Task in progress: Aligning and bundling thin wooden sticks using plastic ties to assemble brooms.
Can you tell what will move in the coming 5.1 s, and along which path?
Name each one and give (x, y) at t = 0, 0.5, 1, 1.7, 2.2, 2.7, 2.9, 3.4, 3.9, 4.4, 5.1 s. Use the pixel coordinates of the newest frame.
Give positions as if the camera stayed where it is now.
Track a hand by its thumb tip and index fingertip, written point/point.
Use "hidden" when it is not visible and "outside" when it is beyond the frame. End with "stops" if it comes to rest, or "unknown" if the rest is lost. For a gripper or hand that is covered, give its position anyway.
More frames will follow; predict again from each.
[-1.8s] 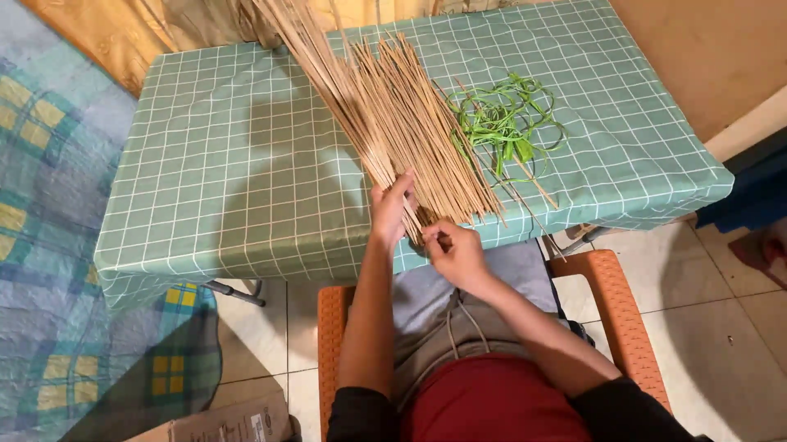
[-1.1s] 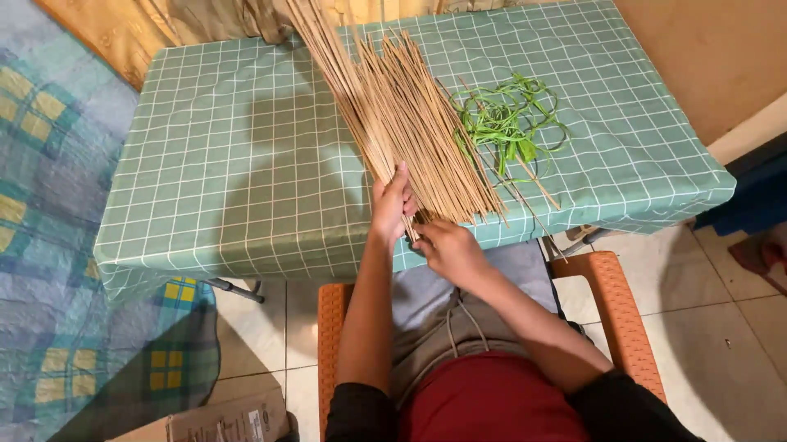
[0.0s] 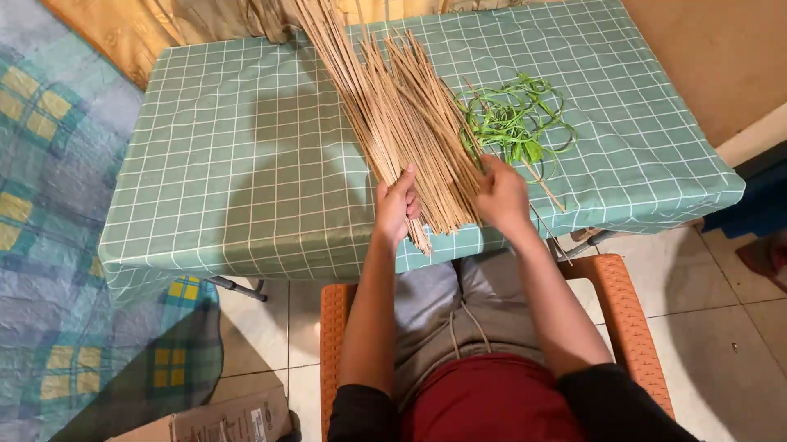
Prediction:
bundle of thin wooden sticks: (366, 120) (365, 121) (359, 119) (359, 117) (351, 119) (345, 121) (350, 122) (358, 121) (353, 115) (360, 116) (361, 119)
left hand: (412, 161)/(403, 181) (412, 161)/(411, 185) (420, 159)/(412, 179) (415, 162)/(417, 185) (405, 158)/(408, 177) (401, 159)/(405, 175) (398, 157)/(401, 181) (405, 158)/(399, 186) (390, 155)/(403, 185) (415, 166)/(406, 181) (399, 158)/(409, 181)
right hand: (484, 189)/(478, 162) (504, 193)/(495, 161) (434, 228)/(423, 199) (415, 234)/(413, 215) (416, 249)/(416, 217) (426, 239)/(422, 217) (422, 223)/(427, 212) (460, 197)/(461, 173) (460, 210)/(452, 184) (433, 236)/(419, 213) (426, 256)/(421, 225)

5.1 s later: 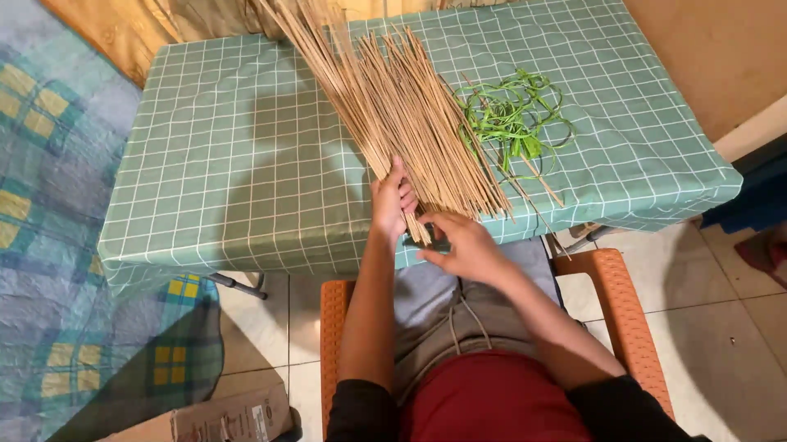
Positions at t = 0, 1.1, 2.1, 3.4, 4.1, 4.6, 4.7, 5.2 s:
left hand: (397, 156)/(407, 178) (401, 153)/(405, 181) (403, 159)/(406, 182) (402, 154)/(402, 184) (407, 157)/(406, 185) (405, 159)/(409, 183) (400, 157)/(408, 181) (414, 158)/(403, 178)
right hand: (425, 253)/(419, 222) (429, 266)/(431, 244) (418, 247)/(435, 242) (436, 212)/(448, 217) (519, 177)/(514, 160) (521, 175)/(517, 159) (505, 181)/(503, 167) (422, 225)/(420, 216)

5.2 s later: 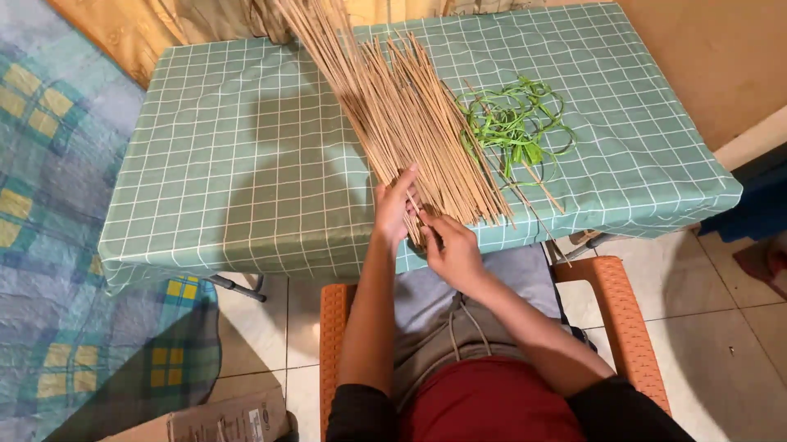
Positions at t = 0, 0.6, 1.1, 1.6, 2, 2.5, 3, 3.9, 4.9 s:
left hand: (415, 164)/(404, 182) (416, 167)/(402, 179) (417, 167)/(403, 184) (410, 166)/(411, 181) (408, 162)/(402, 181) (396, 160)/(401, 188) (398, 158)/(402, 188) (395, 158)/(402, 186) (406, 160)/(404, 185)
right hand: (423, 230)/(420, 221) (438, 206)/(442, 203) (450, 209)/(452, 183) (454, 203)/(451, 180) (417, 229)/(408, 217) (445, 221)/(451, 195) (497, 192)/(494, 167) (422, 264)/(415, 229) (418, 252)/(410, 217)

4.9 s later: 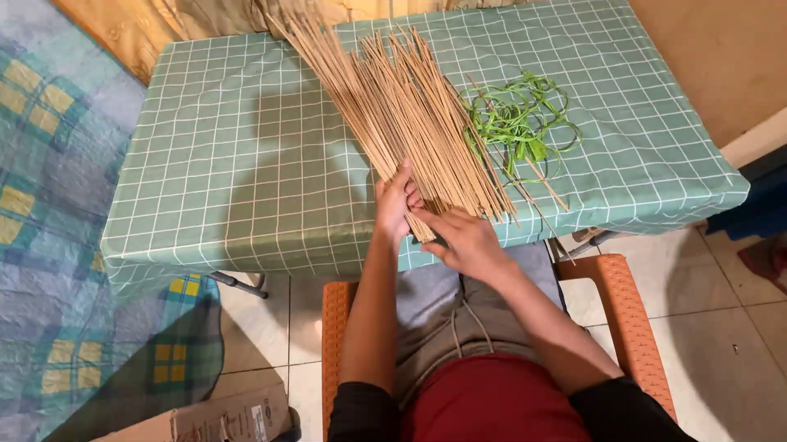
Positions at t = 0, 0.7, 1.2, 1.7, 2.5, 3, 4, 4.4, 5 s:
bundle of thin wooden sticks: (363, 123) (379, 120) (375, 116) (381, 117) (365, 109) (374, 115) (377, 114) (380, 117) (383, 113)
right hand: (422, 248)/(414, 213) (460, 208)/(457, 186) (496, 184)/(493, 164) (432, 230)/(427, 219) (474, 427)/(472, 419) (498, 240)/(500, 239) unknown

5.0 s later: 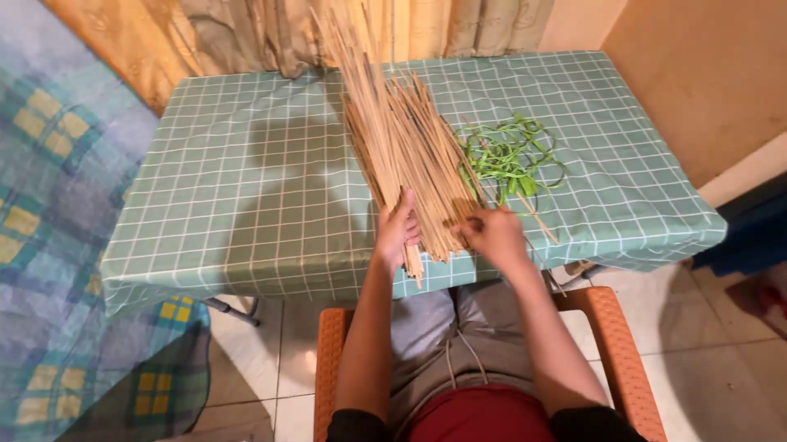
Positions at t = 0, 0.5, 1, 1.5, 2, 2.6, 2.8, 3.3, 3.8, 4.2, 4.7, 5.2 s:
bundle of thin wooden sticks: (381, 145) (376, 147) (362, 148) (355, 151) (363, 152) (379, 148) (378, 146) (379, 144) (358, 149) (374, 150) stops
left hand: (408, 189)/(410, 211) (414, 190)/(408, 211) (404, 190)/(406, 213) (394, 188)/(398, 214) (402, 190)/(399, 214) (415, 194)/(405, 210) (411, 192)/(405, 210) (419, 200)/(401, 210) (410, 196)/(406, 206) (413, 207)/(415, 208) (423, 199)/(409, 208) (419, 198)/(407, 208)
right hand: (456, 232)/(465, 221) (492, 212)/(485, 191) (426, 269)/(418, 252) (415, 272)/(416, 263) (425, 231)/(424, 230) (492, 224)/(486, 201) (499, 215)/(499, 188) (418, 258)/(414, 237) (423, 263)/(418, 253) (401, 243)/(399, 230) (463, 231)/(461, 218) (495, 223)/(494, 206)

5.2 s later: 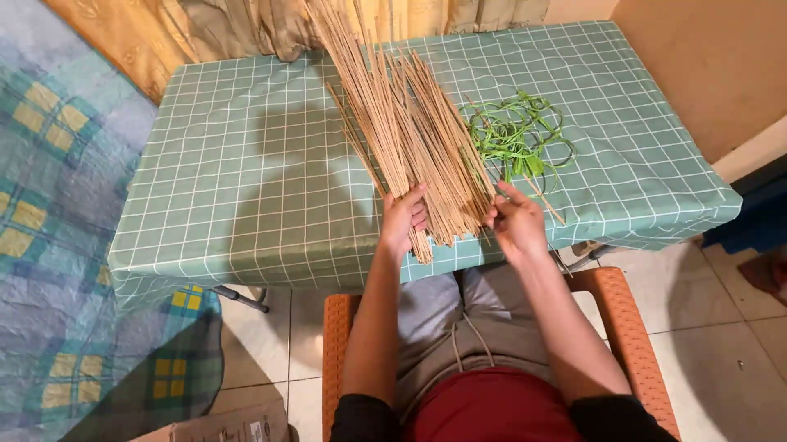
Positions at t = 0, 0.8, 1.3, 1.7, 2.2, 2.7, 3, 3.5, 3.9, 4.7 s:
right hand: (502, 204)/(500, 186) (428, 244)/(424, 228) (431, 270)/(435, 245) (431, 263)/(436, 245) (426, 252)/(431, 248) (424, 268)/(433, 250) (423, 267)/(434, 248) (423, 269)/(433, 249) (467, 218)/(473, 200) (471, 214)/(467, 192)

